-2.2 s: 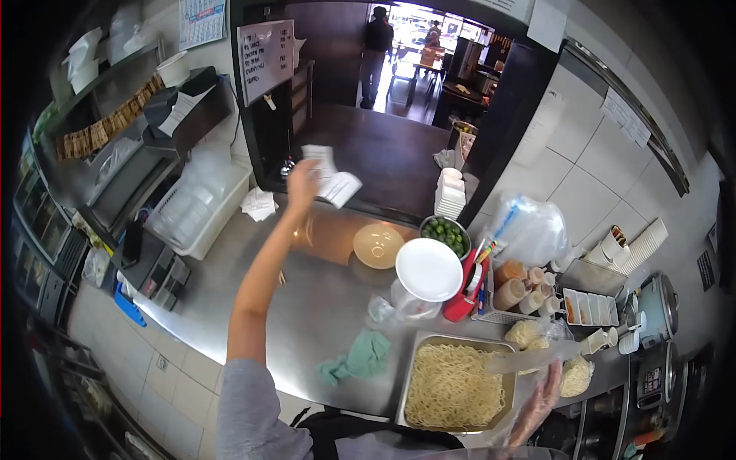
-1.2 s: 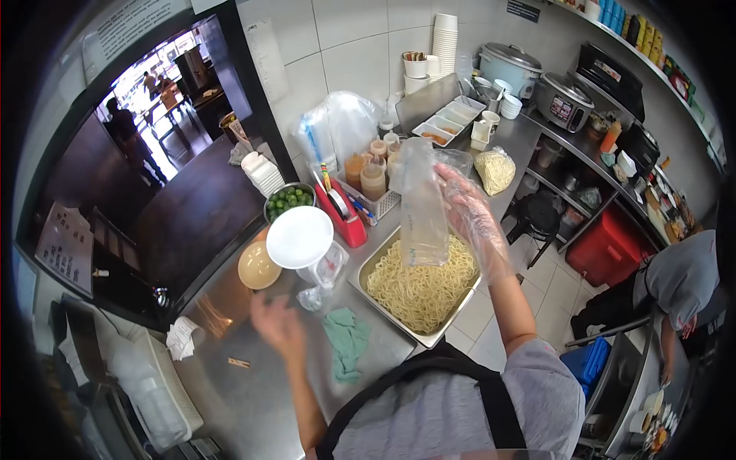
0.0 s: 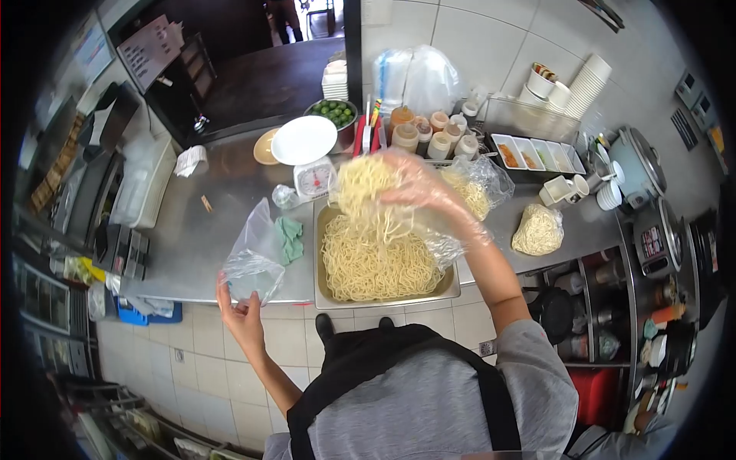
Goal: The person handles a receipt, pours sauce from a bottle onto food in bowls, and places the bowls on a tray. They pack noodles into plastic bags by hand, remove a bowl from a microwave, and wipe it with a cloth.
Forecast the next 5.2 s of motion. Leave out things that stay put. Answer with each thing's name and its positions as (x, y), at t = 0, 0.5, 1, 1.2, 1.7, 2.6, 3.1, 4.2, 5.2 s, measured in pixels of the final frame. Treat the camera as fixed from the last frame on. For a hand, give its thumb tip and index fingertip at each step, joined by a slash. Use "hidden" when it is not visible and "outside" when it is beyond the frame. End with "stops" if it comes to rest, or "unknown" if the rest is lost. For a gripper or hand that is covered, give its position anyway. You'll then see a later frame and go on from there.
clear plastic bag: (254, 255) (251, 272) (264, 265) (277, 275) (291, 267) (331, 191) (352, 207) (340, 211) (353, 228)
handful of yellow noodles: (368, 193) (368, 232) (391, 197) (396, 177) (429, 62) (365, 232) (351, 233) (324, 224) (343, 229)
left hand: (252, 295)/(225, 273) (249, 294)/(222, 268) (246, 283)/(233, 253) (248, 294)/(242, 256) (253, 288)/(254, 239) (331, 247)/(353, 206) (331, 262)/(351, 225) (311, 235)/(309, 171) (374, 282)/(367, 259)
right hand: (377, 194)/(369, 161) (378, 261)/(362, 214) (406, 211)/(399, 193) (410, 179)/(409, 165) (439, 19)/(467, 14) (372, 234)/(365, 209) (359, 245)/(352, 232) (355, 256)/(364, 186) (397, 279)/(407, 241)

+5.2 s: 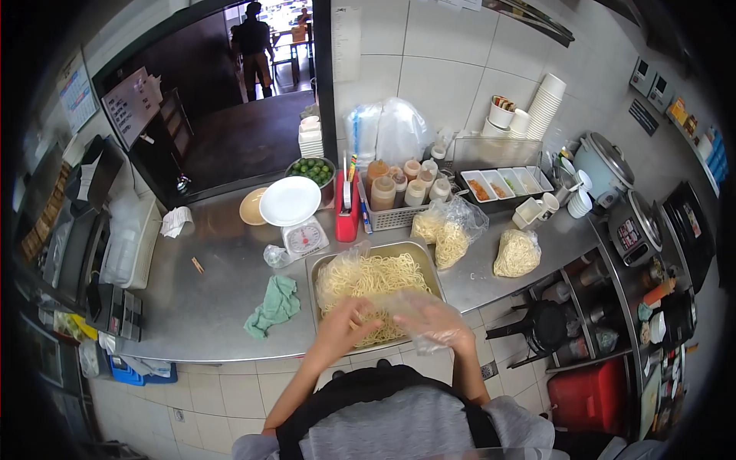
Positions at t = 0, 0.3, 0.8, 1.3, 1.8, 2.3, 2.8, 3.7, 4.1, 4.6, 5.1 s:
left hand: (378, 326)/(368, 307) (415, 349)/(404, 346) (423, 328)/(423, 316) (416, 274)/(402, 262) (590, 280)/(590, 270) (649, 292)/(653, 286) (662, 287)/(664, 281) (692, 235)/(693, 221) (697, 254)/(702, 241) (693, 226)/(688, 220) (695, 221)/(688, 214)
right hand: (398, 321)/(401, 286) (387, 295)/(397, 262) (376, 302)/(386, 282) (473, 368)/(469, 351) (606, 322)/(610, 305) (683, 289)/(690, 289) (696, 279)/(700, 285) (695, 244)/(703, 236) (699, 240)/(696, 244) stops

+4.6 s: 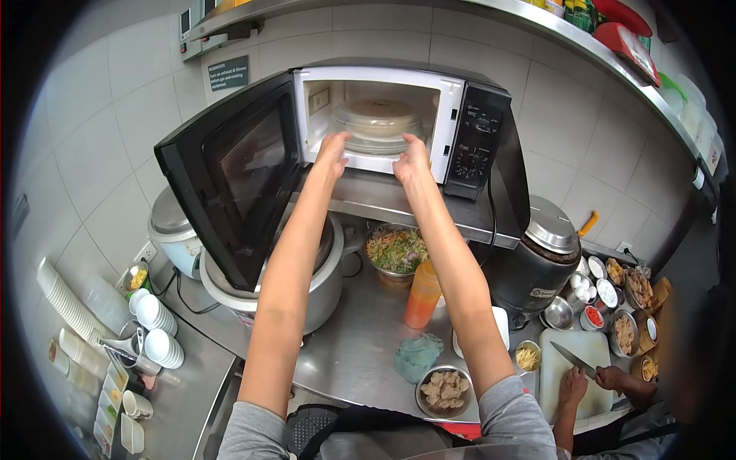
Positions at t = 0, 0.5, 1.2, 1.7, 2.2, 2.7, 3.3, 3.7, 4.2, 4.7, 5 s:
clear plastic microwave cover: (377, 121) (379, 120) (375, 128) (385, 115) (375, 112) (373, 114) (365, 116) (363, 119) (381, 37) (406, 48) (406, 48)
left hand: (351, 132)/(341, 132) (350, 116)/(336, 123) (349, 110)/(348, 116) (334, 94)/(336, 96) (341, 150)/(348, 138) (283, 395)/(290, 373) (284, 417)/(286, 397) (284, 424)/(292, 405) (276, 431)/(282, 409) (300, 402)/(315, 371) (334, 134)/(331, 124)
right hand: (401, 132)/(410, 140) (401, 128)/(408, 138) (370, 115)/(396, 107) (400, 126)/(406, 131) (403, 113)/(403, 112) (388, 107)/(387, 106) (400, 148)/(396, 143) (433, 150)/(427, 156) (401, 17)/(402, 15) (382, 106)/(390, 105) (401, 113)/(408, 123)

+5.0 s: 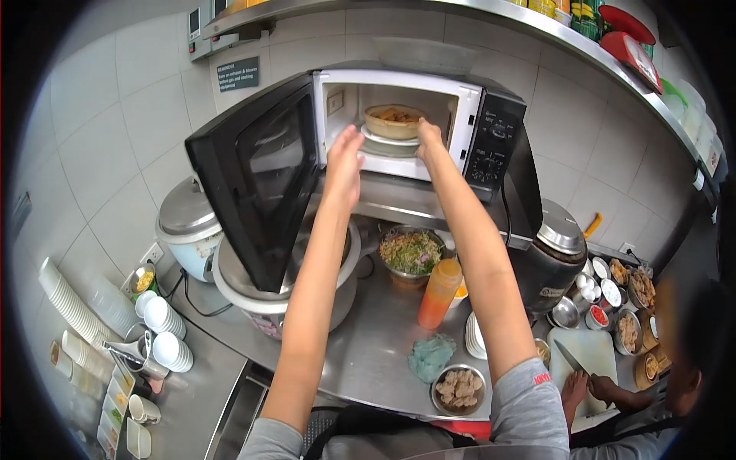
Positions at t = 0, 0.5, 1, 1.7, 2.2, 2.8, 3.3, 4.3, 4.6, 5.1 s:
black microwave door: (259, 172) (259, 172) (259, 172) (259, 172) (259, 172) (259, 172) (250, 181) (357, 157) (242, 243) hidden
tan clay bowl of food: (393, 121) (395, 122) (386, 120) (402, 230) (366, 361) (258, 426) (198, 442) outside outside hidden
small white plate: (391, 136) (392, 138) (386, 140) (400, 263) (363, 383) (269, 432) (214, 439) outside outside hidden
left hand: (360, 136)/(354, 127) (362, 109)/(368, 115) (347, 110)/(356, 106) (347, 231)/(364, 226) (315, 370)/(336, 354) (225, 432)/(243, 417) (183, 459)/(191, 444) outside outside unknown
right hand: (418, 117)/(423, 127) (426, 118)/(436, 123) (421, 118)/(421, 122) (458, 211)/(444, 209) (419, 364)/(423, 342) (292, 419)/(290, 398) (244, 283)/(238, 266) (408, 195)/(418, 171) (196, 403)/(194, 399) unknown

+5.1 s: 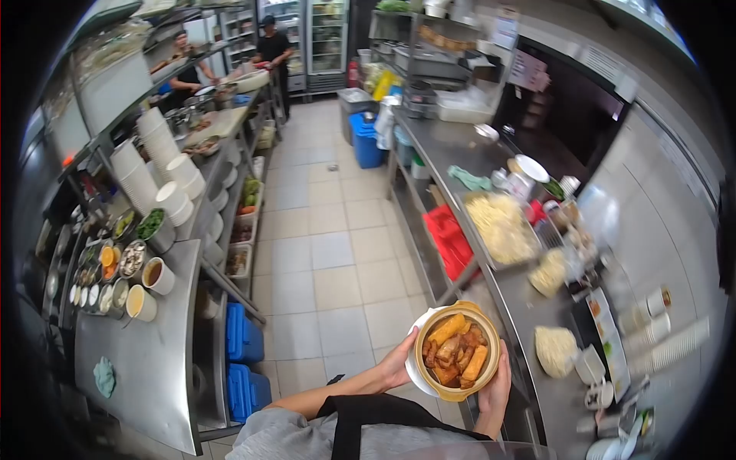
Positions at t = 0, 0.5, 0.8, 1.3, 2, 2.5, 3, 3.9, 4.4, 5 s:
tan clay bowl of food: (457, 350) (406, 226) (413, 170) (427, 134) (434, 127) (447, 135) stops
small white plate: (443, 352) (398, 238) (406, 181) (422, 143) (430, 135) (444, 142) stops
left hand: (416, 327)/(440, 333) (364, 218)/(390, 224) (377, 164)/(397, 171) (404, 129)/(413, 137) (424, 120)/(430, 134) (433, 126)/(436, 141) (433, 147)/(430, 151) (398, 110)/(381, 95) (335, 207)/(329, 196) (253, 143)/(254, 143)
right hand: (504, 355)/(497, 339) (445, 224)/(438, 219) (443, 171)/(437, 169) (449, 137)/(442, 137) (452, 130)/(449, 131) (471, 140)/(470, 142) (470, 159)/(476, 162) (461, 181)/(466, 176) (472, 173)/(479, 163) (492, 128)/(495, 126)

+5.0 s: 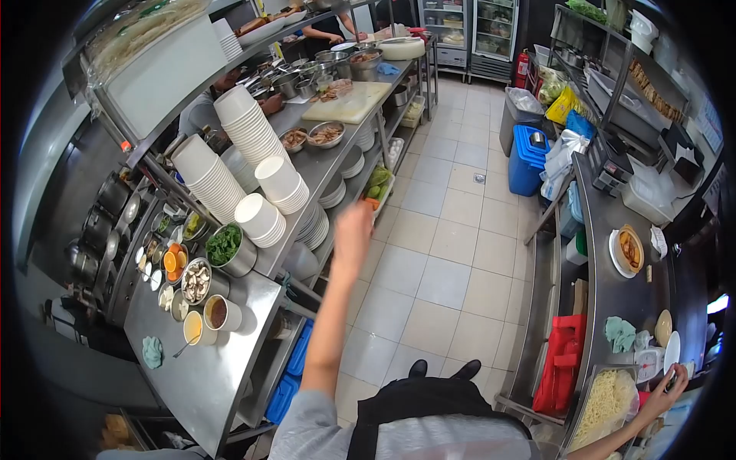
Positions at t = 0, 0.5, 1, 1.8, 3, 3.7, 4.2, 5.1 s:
left hand: (367, 219)/(370, 217) (494, 239)/(478, 247) (539, 394)/(531, 388) (469, 324)/(462, 327) (490, 278)/(485, 281) (524, 279)/(518, 281) (600, 336)/(611, 337) (647, 220)/(651, 199)

